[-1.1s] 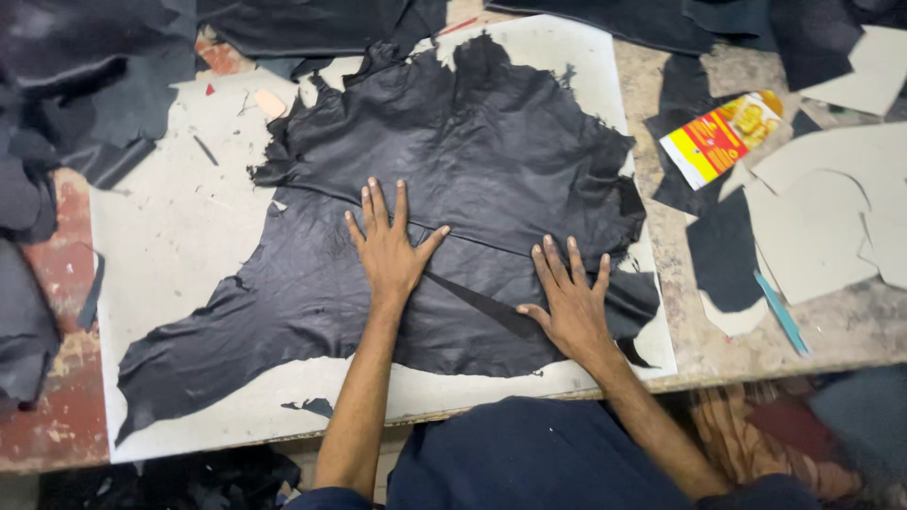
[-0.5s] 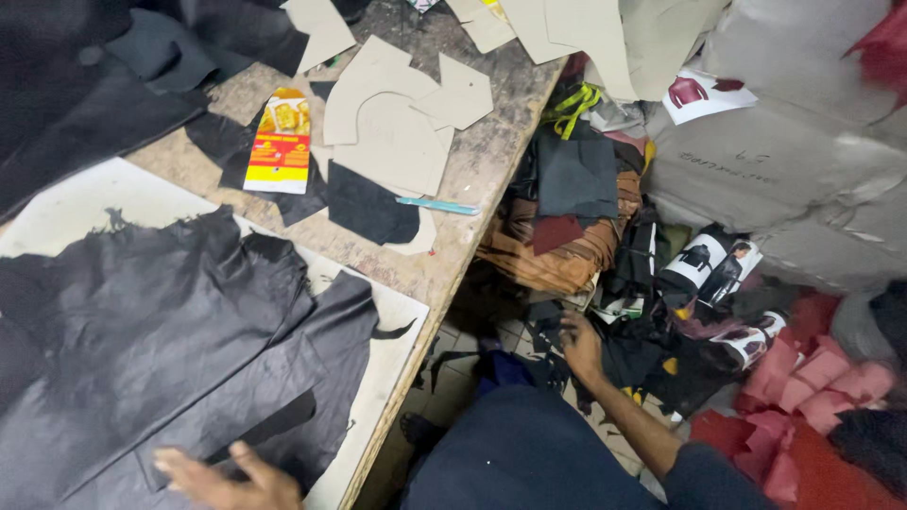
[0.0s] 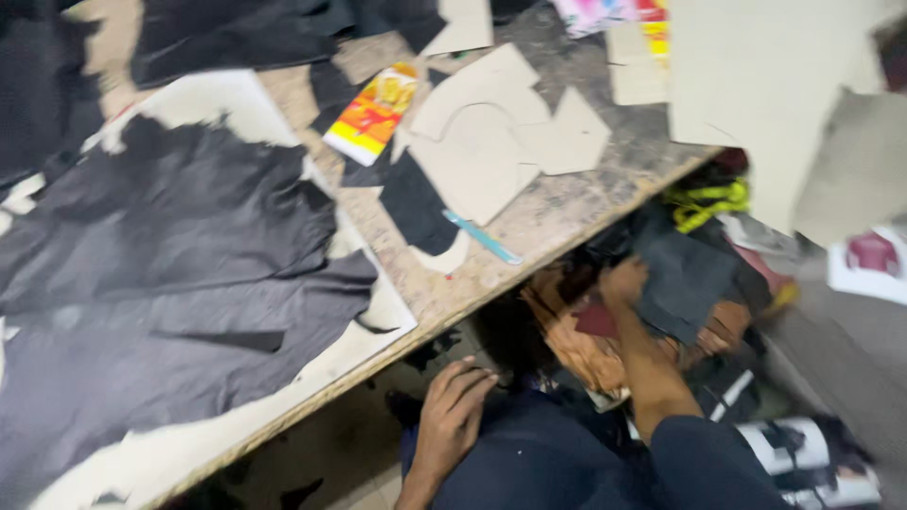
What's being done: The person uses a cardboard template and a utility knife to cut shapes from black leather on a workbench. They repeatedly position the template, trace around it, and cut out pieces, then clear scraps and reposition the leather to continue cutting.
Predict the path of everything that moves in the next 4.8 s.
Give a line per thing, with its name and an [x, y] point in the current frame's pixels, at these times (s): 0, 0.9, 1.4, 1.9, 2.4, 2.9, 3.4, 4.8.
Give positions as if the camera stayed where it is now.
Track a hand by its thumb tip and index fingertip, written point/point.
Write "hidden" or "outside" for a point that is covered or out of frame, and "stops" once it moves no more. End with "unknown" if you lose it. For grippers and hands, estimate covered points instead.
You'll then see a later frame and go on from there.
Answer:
black leather panel with grey backing: [683, 280] [537, 138] [275, 208] [237, 242] [281, 248] [294, 244] [300, 239] [327, 248]
medium irregular black leather piece: [227, 35] [227, 35] [227, 35] [227, 35] [227, 35] [227, 35] [227, 35] [176, 94]
left hand: [478, 392]/[488, 374] [356, 302]/[317, 280] [225, 382]/[198, 373] [252, 324]/[226, 310] [271, 355]/[251, 339] [287, 355]/[282, 351] [281, 346]/[286, 344] [293, 357]/[302, 357]
right hand: [603, 254]/[644, 241] [548, 156]/[553, 87] [322, 245]/[316, 222] [277, 341]/[257, 328] [345, 321]/[322, 277] [355, 322]/[329, 265] [365, 320]/[337, 266] [301, 130]/[250, 128]

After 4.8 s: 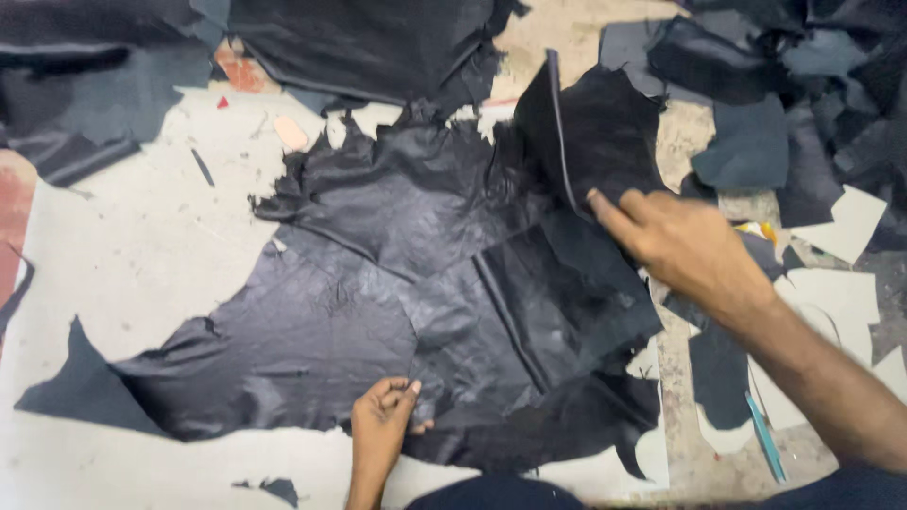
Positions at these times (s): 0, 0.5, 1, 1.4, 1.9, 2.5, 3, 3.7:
black leather panel with grey backing: [527, 312] [439, 327] [418, 319] [426, 328] [420, 330] [496, 303] [504, 305] [441, 331]
medium irregular black leather piece: [592, 139] [576, 277] [554, 278] [565, 273] [563, 271] [632, 244] [788, 329] [636, 292]
left hand: [418, 386]/[418, 386] [405, 365]/[404, 363] [389, 357]/[388, 352] [390, 368]/[388, 364] [396, 375]/[393, 375] [399, 375]/[399, 375] [391, 386]/[390, 385] [535, 367]/[517, 326]
right hand: [646, 231]/[601, 196] [519, 403]/[528, 343] [455, 415]/[439, 389] [505, 400]/[501, 353] [491, 363]/[482, 325] [678, 239]/[673, 222] [751, 218]/[762, 157] [615, 319]/[602, 296]

